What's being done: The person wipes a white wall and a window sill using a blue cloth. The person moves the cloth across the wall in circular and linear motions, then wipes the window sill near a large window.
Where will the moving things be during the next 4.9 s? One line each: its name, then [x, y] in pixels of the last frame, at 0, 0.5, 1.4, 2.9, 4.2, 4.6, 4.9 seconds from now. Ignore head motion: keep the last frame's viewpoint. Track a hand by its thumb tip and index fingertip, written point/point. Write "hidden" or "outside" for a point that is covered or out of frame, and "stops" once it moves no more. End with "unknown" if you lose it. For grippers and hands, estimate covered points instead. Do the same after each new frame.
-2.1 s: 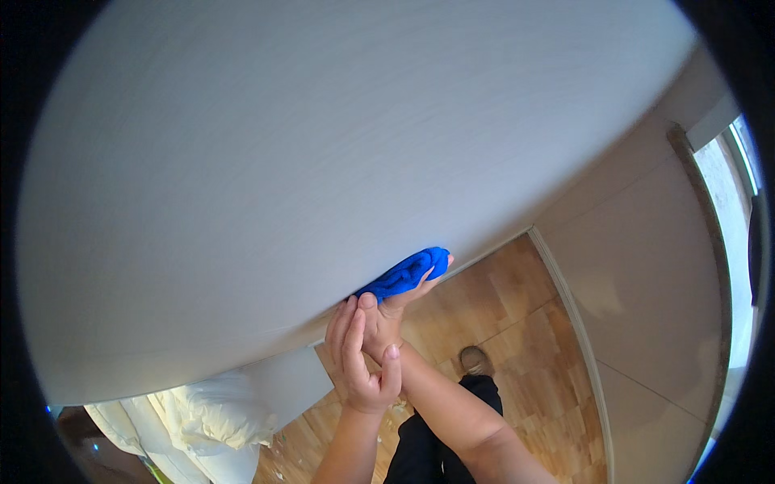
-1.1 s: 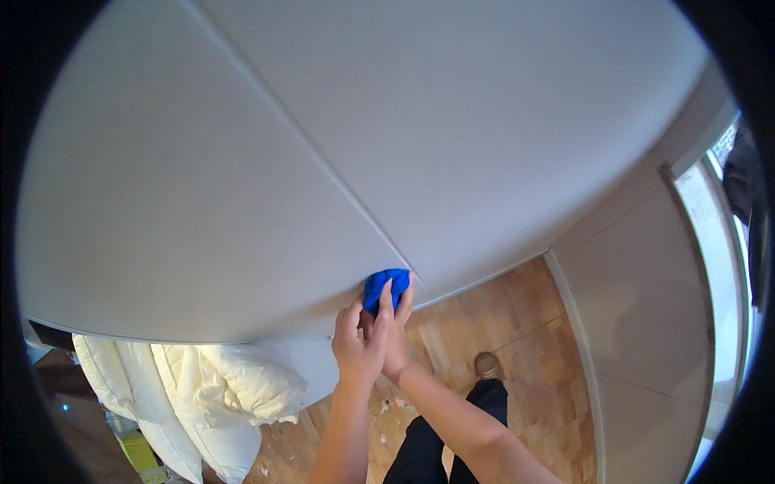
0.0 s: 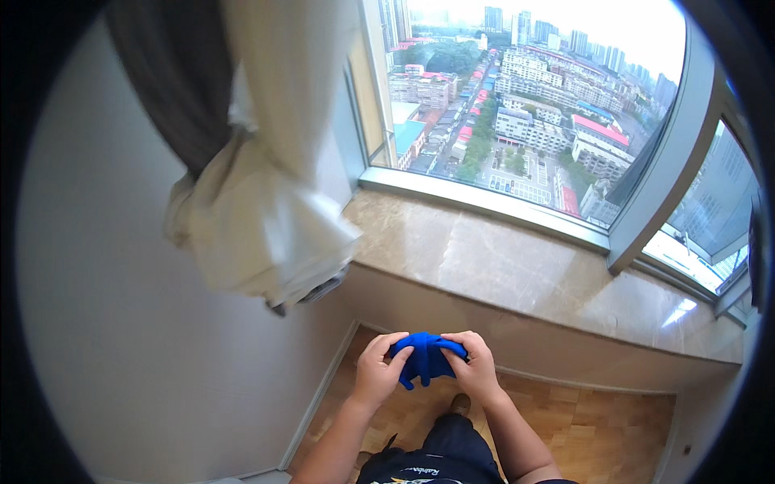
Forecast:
blue cloth: [426, 357] [471, 281] [436, 241] [364, 203] [253, 58] [274, 70] [271, 83]
left hand: [410, 349]/[408, 336] [452, 288]/[445, 273] [432, 249]/[417, 246] [376, 185]/[363, 190] [308, 103]/[274, 83] [315, 117]/[278, 96] [321, 125]/[282, 103]
right hand: [449, 349]/[449, 336] [459, 292]/[468, 263] [422, 256]/[421, 233] [362, 223]/[359, 208] [247, 77]/[250, 52] [266, 91]/[269, 66] [263, 104]/[264, 82]

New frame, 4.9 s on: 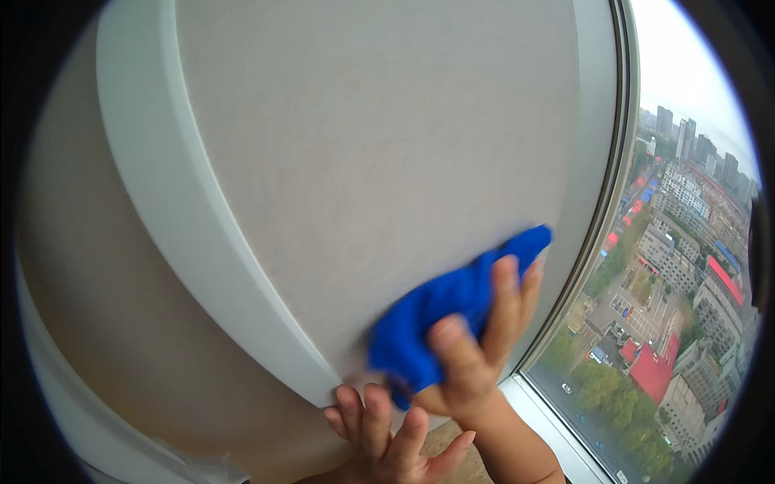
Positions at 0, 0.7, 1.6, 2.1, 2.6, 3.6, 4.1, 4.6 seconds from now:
blue cloth: [446, 312] [476, 324] [426, 387] [459, 366] [460, 380] [413, 423] [398, 434] [406, 434]
left hand: [496, 440]/[446, 409] [445, 448]/[410, 428] [427, 462]/[393, 442] [413, 469]/[382, 437] [397, 477]/[374, 441] [395, 472]/[396, 438] [393, 470]/[389, 435] [395, 467]/[397, 432]
right hand: [405, 361]/[428, 314] [420, 358]/[475, 313] [365, 424]/[405, 391] [391, 401]/[468, 358] [403, 395]/[491, 356] [364, 435]/[444, 412] [321, 462]/[395, 449] [375, 438]/[432, 425]

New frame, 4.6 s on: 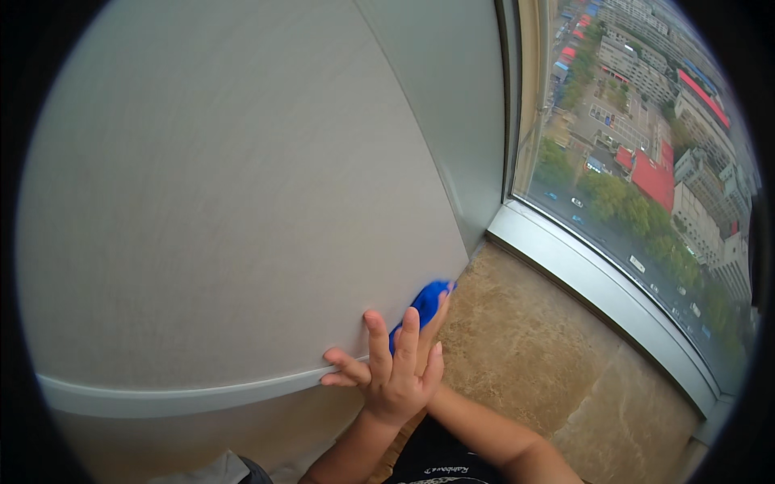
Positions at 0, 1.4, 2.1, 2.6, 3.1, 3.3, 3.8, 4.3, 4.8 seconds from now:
blue cloth: [424, 307] [498, 272] [554, 310] [563, 317] [496, 281] [484, 296] [449, 344] [516, 383] [568, 348]
left hand: [426, 344]/[407, 312] [499, 320]/[482, 281] [548, 345]/[535, 307] [558, 356]/[543, 316] [496, 314]/[472, 286] [485, 331]/[461, 306] [452, 380]/[428, 360] [511, 419]/[490, 391] [559, 385]/[546, 352]
right hand: [398, 324]/[444, 288] [476, 289]/[484, 254] [526, 332]/[542, 292] [537, 338]/[553, 298] [480, 302]/[478, 263] [468, 319]/[465, 283] [433, 374]/[424, 345] [492, 411]/[491, 382] [546, 369]/[552, 338]

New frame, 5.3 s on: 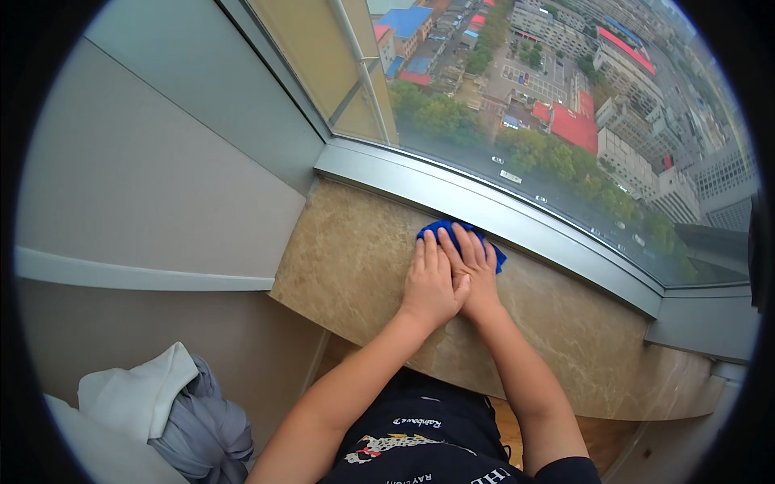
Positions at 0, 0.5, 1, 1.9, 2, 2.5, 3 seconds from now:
blue cloth: [461, 247] [461, 275] [435, 328] [493, 280] [496, 274] [497, 273] [487, 337]
left hand: [464, 278]/[440, 241] [461, 311]/[435, 271] [434, 370]/[411, 323] [498, 320]/[476, 271] [503, 312]/[479, 265] [503, 306]/[477, 261] unknown
right hand: [442, 267]/[444, 232] [436, 294]/[448, 258] [407, 346]/[424, 312] [470, 301]/[482, 267] [475, 294]/[486, 260] [473, 292]/[488, 256] [463, 355]/[479, 322]

